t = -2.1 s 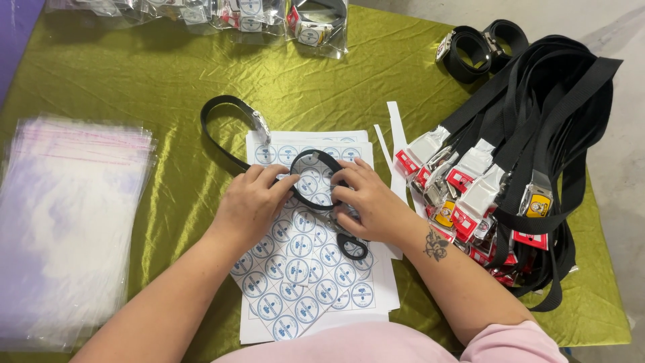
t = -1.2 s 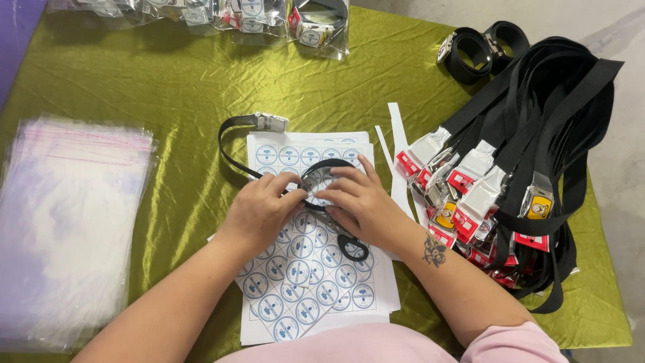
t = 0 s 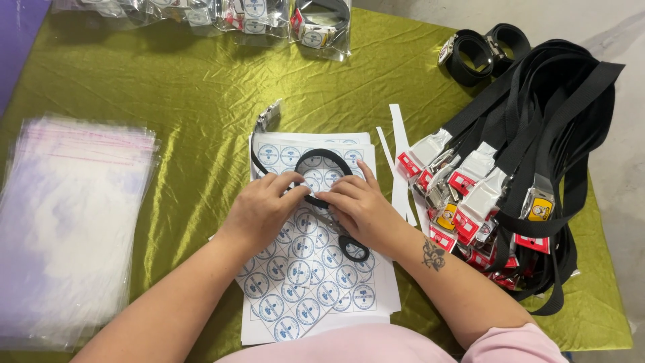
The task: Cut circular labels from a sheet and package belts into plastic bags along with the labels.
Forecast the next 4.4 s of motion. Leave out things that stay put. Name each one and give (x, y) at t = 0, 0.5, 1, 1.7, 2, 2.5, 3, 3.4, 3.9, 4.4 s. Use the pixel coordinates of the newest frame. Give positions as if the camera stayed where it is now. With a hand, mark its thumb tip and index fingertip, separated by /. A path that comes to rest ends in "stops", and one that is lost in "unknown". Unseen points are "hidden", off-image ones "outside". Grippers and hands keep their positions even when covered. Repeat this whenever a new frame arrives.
black belt with metal buckle: (319, 174) (318, 169) (322, 180) (324, 175) (322, 175) (320, 178) (316, 178) (316, 183) (324, 172) (327, 157)
left hand: (296, 197)/(303, 192) (243, 161)/(255, 158) (286, 199)/(296, 188) (269, 182)/(272, 180) (273, 183)/(272, 182) (295, 199)/(297, 194) (279, 191)/(282, 181) (277, 184)/(288, 157) (291, 194)/(297, 170) (257, 167)/(252, 136)
right hand: (328, 206)/(318, 196) (339, 197)/(323, 190) (359, 183)/(346, 186) (334, 203)/(322, 198) (348, 194)/(331, 192) (323, 213)/(312, 206) (340, 202)/(325, 199) (352, 189)/(341, 191) (333, 200)/(336, 176) (333, 180)/(341, 176)

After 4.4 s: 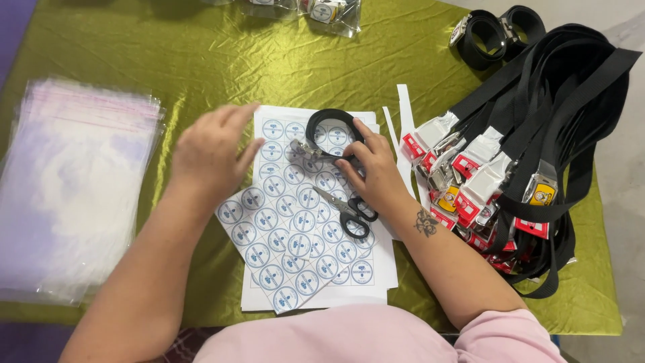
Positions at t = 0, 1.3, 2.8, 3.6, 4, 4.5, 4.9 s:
black belt with metal buckle: (333, 135) (329, 134) (337, 137) (336, 137) (329, 142) (331, 146) (323, 151)
clear plastic bag: hidden (65, 182) (225, 82) (227, 83) (247, 95) (237, 103) (261, 121)
left hand: (262, 141)/(258, 109) (131, 169)/(141, 149) (253, 143)/(268, 124) (257, 150)/(267, 133) (276, 159)/(289, 142) (288, 159)/(302, 133) (319, 190)/(341, 162)

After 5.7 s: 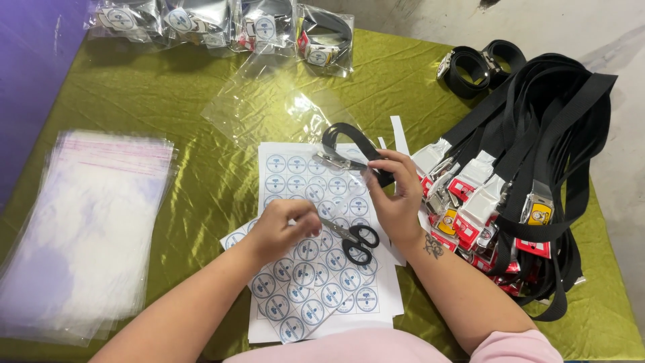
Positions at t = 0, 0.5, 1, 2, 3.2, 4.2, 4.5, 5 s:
black belt with metal buckle: (352, 150) (337, 170) (315, 182) (321, 174) stops
clear plastic bag: (282, 109) (271, 134) (279, 166) (291, 169) (324, 189) (335, 197) (332, 195) (332, 192)
left hand: (320, 219)/(318, 234) (252, 165)/(286, 152) (293, 184)/(310, 170) (334, 222)/(336, 207) (298, 192)/(317, 170) (318, 212)/(315, 169) (314, 210)/(309, 163) (263, 186)/(318, 170)
right hand: (368, 170)/(370, 164) (344, 192)/(372, 157) (321, 215)/(360, 175) (331, 212)/(323, 202) (334, 215)/(326, 208) (326, 224)/(321, 204) (335, 216)/(329, 207) (341, 207)/(334, 200)

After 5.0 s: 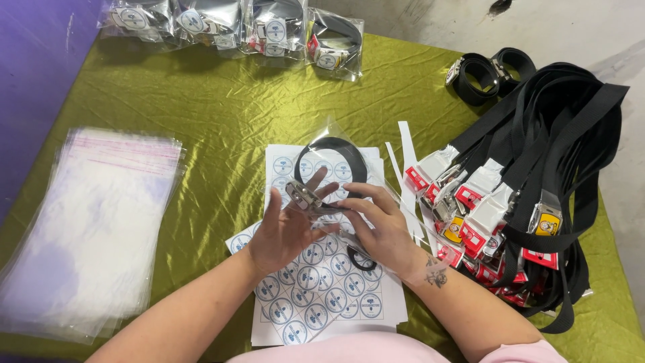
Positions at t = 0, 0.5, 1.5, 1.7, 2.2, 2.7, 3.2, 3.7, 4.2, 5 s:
black belt with metal buckle: (329, 174) (321, 172) (282, 142) (286, 138) (292, 146) stops
clear plastic bag: (338, 194) (332, 192) (315, 146) (316, 143) (323, 149) stops
black-handled scissors: (356, 253) (356, 253) (356, 253) (356, 253) (356, 253) (353, 230) (350, 221) (348, 225) (341, 249) (340, 258)
partly cut sheet of round blue labels: (294, 276) (294, 276) (294, 276) (294, 276) (307, 244) (306, 240) (308, 243) (292, 247) (254, 204) (268, 210)
single round blue label: hidden hidden hidden hidden hidden hidden hidden hidden (312, 199) (334, 216)
left hand: (269, 185)/(324, 172) (273, 162)/(289, 169) (262, 150)/(259, 147) (264, 150)/(254, 141) (326, 248)/(300, 218) (297, 245)/(288, 207) (294, 240)/(266, 202) (266, 224)/(266, 215) (291, 197)/(295, 193) (315, 226)/(314, 216)
right hand: (347, 209)/(340, 202) (344, 202)/(336, 194) (388, 160)/(384, 148) (391, 156)/(389, 146) (381, 183)/(381, 168) (369, 247)/(371, 224) (364, 236)/(366, 221) (344, 249)/(343, 238) (342, 280)/(343, 267) (355, 286)/(345, 282)

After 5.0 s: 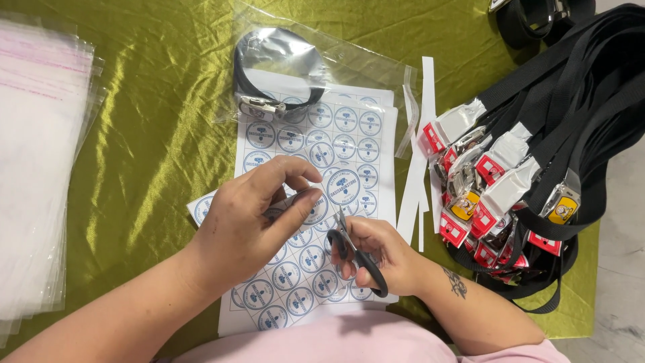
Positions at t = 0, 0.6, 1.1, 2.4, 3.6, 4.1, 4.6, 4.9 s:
black-handled scissors: (351, 249) (350, 247) (348, 244) (367, 246) (368, 248) (366, 222) (360, 199) (360, 199)
single round blue label: (343, 187) (347, 191) (345, 189) (344, 202) (351, 211) (340, 194) (339, 218) (346, 210)
left hand: (315, 199)/(315, 184) (319, 203)/(319, 190) (318, 201)/(318, 188) (324, 231)/(353, 207) (334, 244)/(360, 208) (330, 227)/(350, 186) (325, 221)/(342, 195) (329, 216)/(338, 189)
right hand: (361, 278)/(338, 256) (359, 277)/(339, 256) (354, 274)/(342, 255) (366, 273)/(381, 254) (367, 278)/(384, 254) (364, 244)/(388, 234) (359, 221)/(352, 199) (362, 205)/(357, 198)

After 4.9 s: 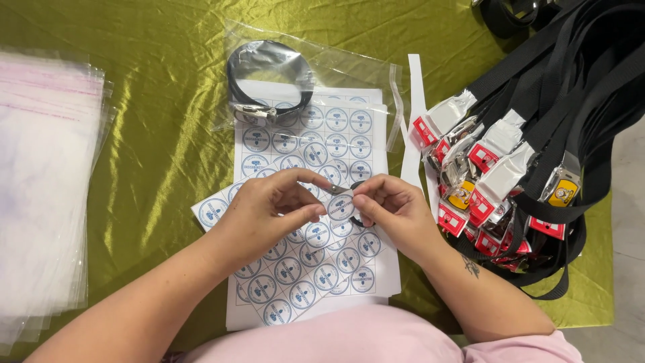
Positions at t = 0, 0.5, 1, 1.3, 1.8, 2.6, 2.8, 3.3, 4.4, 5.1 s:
black belt with metal buckle: (270, 82) (270, 82) (278, 76) (276, 75) (273, 79) (277, 82) (276, 82) (277, 85) (276, 85) (291, 86)
clear plastic bag: (311, 86) (311, 86) (321, 81) (320, 79) (317, 85) (322, 96) (321, 97) (322, 97) (323, 99) (324, 72)
single round blue label: (341, 207) (380, 189) (413, 105) (367, 110) (340, 114) (285, 125) (279, 125) (274, 127) (270, 126) (309, 121)
left hand: (321, 212)/(329, 185) (296, 169)/(306, 143) (256, 134)/(234, 70) (257, 134)/(242, 77) (254, 138)/(240, 84) (257, 140)/(246, 89) (258, 141)/(247, 87) (259, 142)/(248, 88) (259, 146)/(250, 91) (288, 151)/(284, 107)
right hand: (355, 200)/(351, 195) (388, 194)/(390, 176) (428, 111)/(427, 101) (376, 109)/(374, 104) (348, 105)/(345, 96) (305, 125)/(297, 115) (302, 125)/(293, 115) (294, 128)/(284, 114) (286, 128)/(285, 118) (433, 70)/(437, 47)

